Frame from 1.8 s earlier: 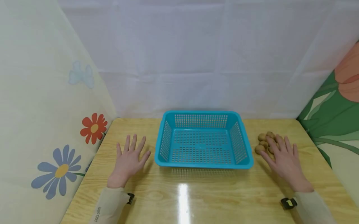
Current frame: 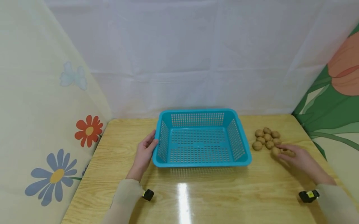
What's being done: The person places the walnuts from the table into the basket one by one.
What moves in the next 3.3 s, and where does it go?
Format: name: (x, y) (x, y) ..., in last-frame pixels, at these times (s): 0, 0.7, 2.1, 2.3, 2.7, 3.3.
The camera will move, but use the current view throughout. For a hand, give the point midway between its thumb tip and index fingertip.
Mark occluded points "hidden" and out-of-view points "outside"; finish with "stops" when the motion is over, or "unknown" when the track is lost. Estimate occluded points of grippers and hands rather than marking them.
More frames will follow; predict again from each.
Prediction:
brown walnut: (275, 151) (258, 135) (186, 132) (181, 136) (178, 139) (178, 141)
right hand: (270, 151) (253, 134) (179, 133) (174, 136) (171, 140) (179, 129)

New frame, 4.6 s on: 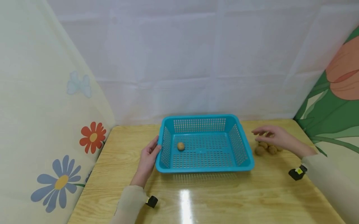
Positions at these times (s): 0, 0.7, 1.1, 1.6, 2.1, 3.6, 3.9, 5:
brown walnut: hidden (279, 147) (279, 146) (277, 146) (279, 144) (233, 130) (220, 128) (189, 145)
right hand: (248, 135) (272, 143) (273, 145) (271, 144) (273, 142) (226, 129) (214, 128) (182, 145)

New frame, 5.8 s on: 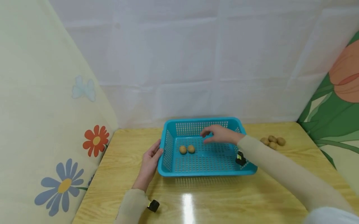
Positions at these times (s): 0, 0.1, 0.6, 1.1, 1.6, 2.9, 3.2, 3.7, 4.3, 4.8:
brown walnut: (273, 154) (273, 154) (273, 154) (273, 154) (273, 154) (273, 154) (271, 150) (262, 142) (232, 132) (210, 133)
right hand: (195, 140) (200, 137) (223, 136) (250, 140) (265, 148) (266, 152) (264, 148) (255, 141) (224, 132) (202, 133)

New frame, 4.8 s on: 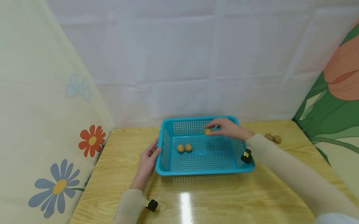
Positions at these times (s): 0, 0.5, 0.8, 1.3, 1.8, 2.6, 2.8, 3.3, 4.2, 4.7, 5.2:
brown walnut: (208, 132) (199, 140) (197, 146) stops
right hand: (200, 132) (191, 140) (189, 146) (189, 143) (205, 130) (249, 129) (260, 131) (270, 135) (273, 139) (271, 138) (265, 135)

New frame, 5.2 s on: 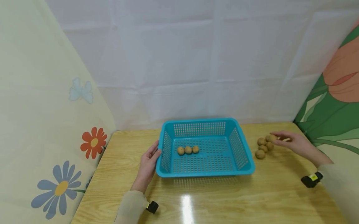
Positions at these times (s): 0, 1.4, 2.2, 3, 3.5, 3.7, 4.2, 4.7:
brown walnut: (273, 138) (224, 130) (207, 135) (201, 146) stops
right hand: (266, 137) (217, 131) (200, 136) (194, 147) (198, 142) (202, 137) (227, 131) (250, 133)

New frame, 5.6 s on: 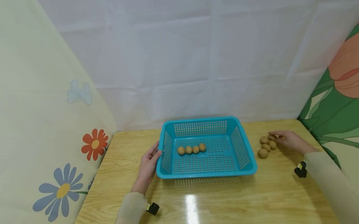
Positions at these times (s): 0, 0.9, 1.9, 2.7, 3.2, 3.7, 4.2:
brown walnut: (272, 137) (275, 137) (248, 133) (216, 134) (198, 145) (185, 153) (183, 157)
right hand: (266, 137) (269, 136) (241, 132) (209, 134) (190, 146) (179, 154) (175, 158)

